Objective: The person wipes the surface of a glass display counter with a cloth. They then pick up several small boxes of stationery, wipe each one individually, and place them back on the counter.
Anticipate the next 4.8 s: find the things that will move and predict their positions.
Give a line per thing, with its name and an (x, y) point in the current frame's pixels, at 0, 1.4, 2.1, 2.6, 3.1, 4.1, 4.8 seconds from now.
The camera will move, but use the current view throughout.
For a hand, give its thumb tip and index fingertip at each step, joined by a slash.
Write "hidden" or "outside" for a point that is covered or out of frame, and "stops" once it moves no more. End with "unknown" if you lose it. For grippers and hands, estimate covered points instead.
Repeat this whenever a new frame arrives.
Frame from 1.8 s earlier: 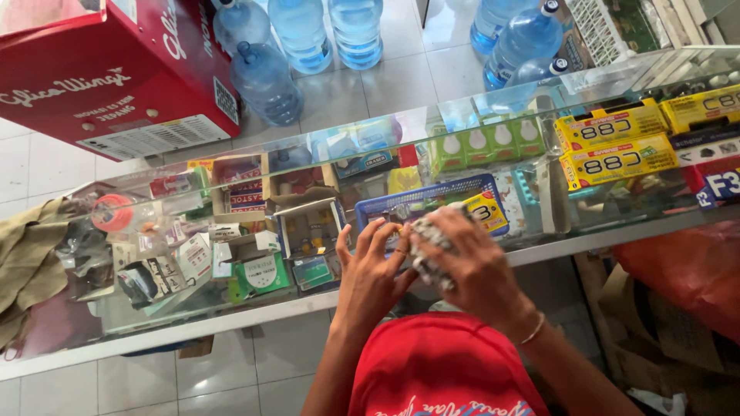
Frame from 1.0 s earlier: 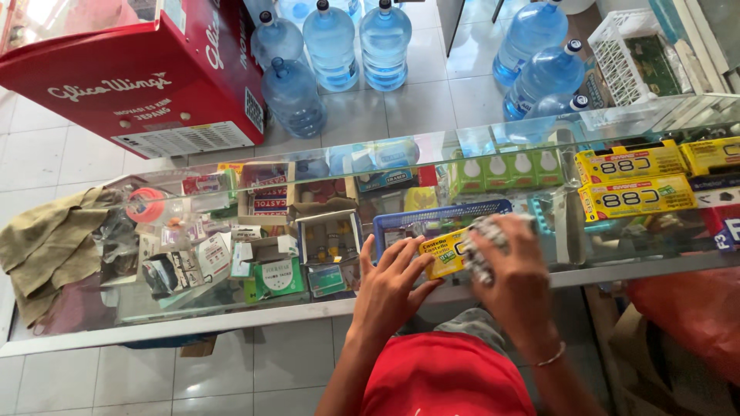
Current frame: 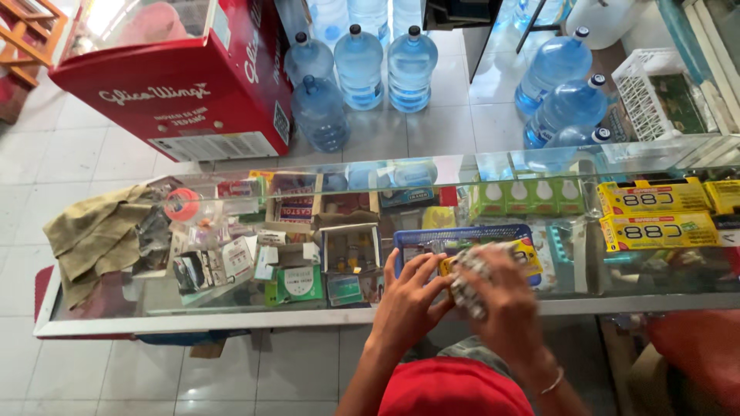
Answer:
black and white checkered cloth: (474, 280) (572, 267) (476, 265) (501, 282) (464, 278) (463, 275) (468, 272)
yellow C88 box: (491, 263) (490, 263) (491, 266) (484, 276) (500, 265) (496, 243) (495, 242)
left hand: (455, 300)/(449, 281) (456, 295)/(448, 274) (454, 298)/(443, 259) (452, 291)/(446, 267) (441, 295)/(441, 265) (452, 299)/(439, 250) (454, 294)/(439, 251)
right hand: (473, 297)/(468, 263) (549, 273)/(552, 246) (464, 289)/(461, 257) (487, 296)/(487, 268) (450, 295)/(453, 268) (452, 296)/(449, 266) (462, 297)/(455, 265)

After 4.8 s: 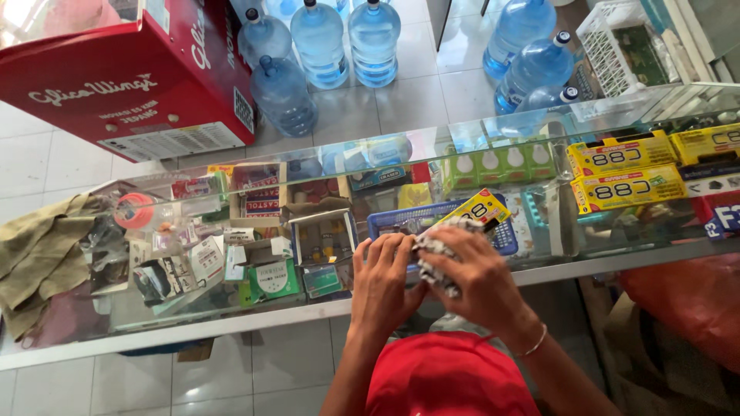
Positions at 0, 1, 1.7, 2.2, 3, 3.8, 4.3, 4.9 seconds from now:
black and white checkered cloth: (442, 254) (510, 283) (545, 231) (490, 243) (418, 267) (474, 243) (459, 229) (491, 236)
yellow C88 box: (467, 220) (454, 232) (459, 242) (449, 253) (461, 239) (445, 243) (443, 246) (453, 243)
left hand: (430, 278)/(410, 235) (422, 271)/(405, 228) (420, 262)/(410, 243) (413, 258)/(410, 244) (417, 284)/(401, 231) (420, 277)/(397, 228) (421, 278)/(400, 243) (425, 278)/(408, 247)
right hand: (438, 280)/(428, 248) (503, 266)/(495, 226) (541, 235)/(554, 196) (465, 266)/(472, 238) (421, 287)/(415, 250) (465, 261)/(465, 228) (448, 240)/(447, 215) (481, 256)/(481, 229)

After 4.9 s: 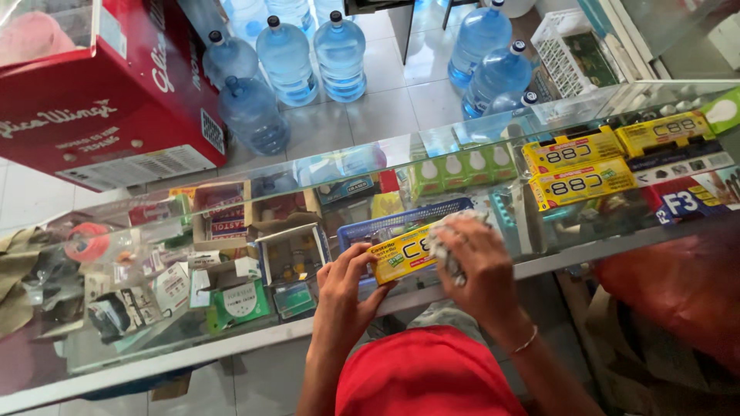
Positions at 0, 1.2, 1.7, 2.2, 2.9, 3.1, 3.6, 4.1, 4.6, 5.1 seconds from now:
black and white checkered cloth: (454, 240) (508, 239) stops
yellow C88 box: (416, 250) (635, 288) outside outside (713, 160) (709, 157) (719, 154) (719, 154) (719, 154) hidden
left hand: (392, 287)/(373, 257) (450, 353)/(458, 341) (636, 321)/(636, 325) (623, 262)/(621, 262) (635, 223)/(626, 207) (646, 226)/(633, 209) (676, 212)/(676, 208) (654, 212)/(640, 192) (688, 285)/(673, 267) (523, 251)/(517, 227)
right hand: (445, 261)/(443, 234) (578, 327)/(606, 289) (716, 318)/(720, 296) (679, 218)/(680, 213) (648, 195)/(651, 188) (646, 195)/(660, 179) (642, 214)/(649, 191) (618, 210)/(622, 192) (617, 222)/(618, 207) (625, 308)/(614, 267)

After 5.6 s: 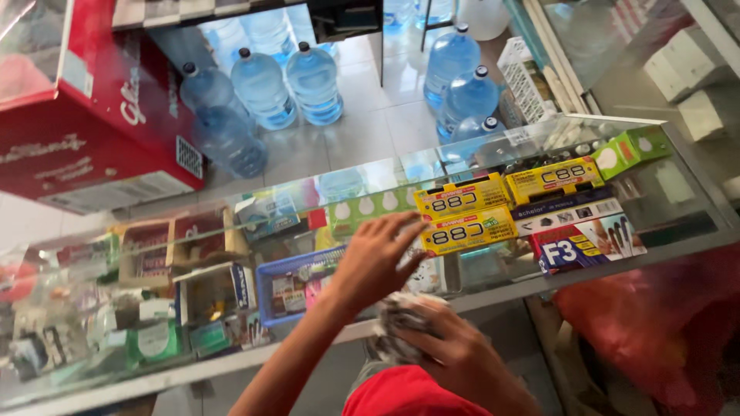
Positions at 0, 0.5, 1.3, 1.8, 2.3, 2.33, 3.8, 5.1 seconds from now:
black and white checkered cloth: (402, 326) (523, 318) (466, 248) (398, 285) (500, 266) (501, 269) (425, 256) (480, 256)
yellow C88 box: (468, 231) (435, 257) (414, 273) (427, 267) (416, 271) (416, 273) (399, 270) (409, 271)
left hand: (426, 256)/(424, 223) (397, 301)/(399, 267) (382, 307)/(357, 263) (380, 314)/(373, 275) (376, 303)/(364, 278) (374, 301)/(363, 279) (371, 307)/(348, 262) (371, 302)/(360, 269)
right hand: (417, 356)/(403, 331) (520, 344)/(536, 315) (447, 258)/(455, 247) (399, 302)/(404, 282) (493, 271)/(490, 253) (496, 273)/(494, 256) (401, 270)/(412, 257) (457, 262)/(467, 257)

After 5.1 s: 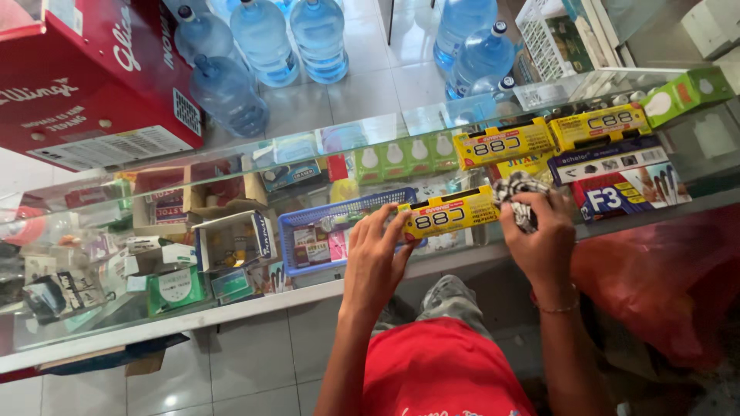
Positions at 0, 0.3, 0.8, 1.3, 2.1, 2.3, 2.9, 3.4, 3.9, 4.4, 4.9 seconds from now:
black and white checkered cloth: (524, 200) (448, 220) (522, 211) (453, 200) stops
yellow C88 box: (450, 214) (450, 211) (415, 221) (333, 255) (568, 291) (595, 290) (688, 252) (685, 183) (658, 164) (640, 156) (660, 151)
left hand: (415, 243)/(405, 209) (412, 244)/(407, 213) (385, 262)/(374, 232) (322, 295)/(303, 267) (460, 335)/(467, 296) (503, 344)/(504, 300) (614, 288)/(610, 288) (589, 231)/(589, 231) (594, 216)/(591, 207) (610, 194)/(600, 183) (624, 255)/(611, 248)
right hand: (505, 203)/(516, 197) (446, 232)/(454, 221) (498, 219)/(514, 206) (419, 257)/(441, 180) (584, 315)/(594, 286) (604, 331)/(607, 306) (672, 275)/(665, 266) (652, 201)/(650, 194) (633, 177)/(632, 175) (627, 168)/(632, 164) (613, 253)/(603, 255)

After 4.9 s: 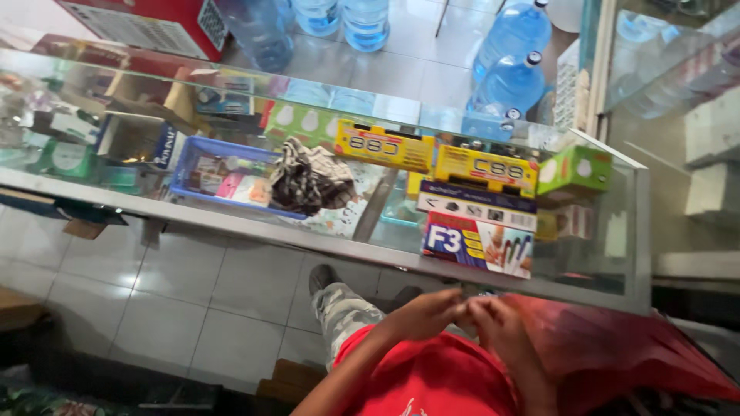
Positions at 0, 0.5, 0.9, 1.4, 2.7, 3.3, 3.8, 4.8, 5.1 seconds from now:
black and white checkered cloth: (311, 178) (311, 178) (307, 211) (358, 222) (343, 197) (345, 211) (311, 205) (281, 195) (366, 217)
yellow C88 box: (384, 147) (384, 147) (384, 147) (293, 193) (286, 195) (287, 194) (289, 191) (304, 187) (281, 189)
left hand: (462, 307)/(463, 298) (227, 169)/(239, 180) (325, 153)/(327, 98) (250, 199)/(248, 137) (242, 205)/(233, 175) (240, 208)/(231, 174) (240, 208)/(229, 175) (235, 209)/(228, 182) (233, 204)/(223, 160)
right hand: (476, 307)/(470, 305) (268, 216)/(274, 175) (282, 228)/(281, 213) (320, 226)/(357, 207) (300, 198)/(307, 174) (304, 208)/(312, 186) (271, 213)/(276, 191) (238, 204)/(240, 179) (328, 215)/(335, 198)

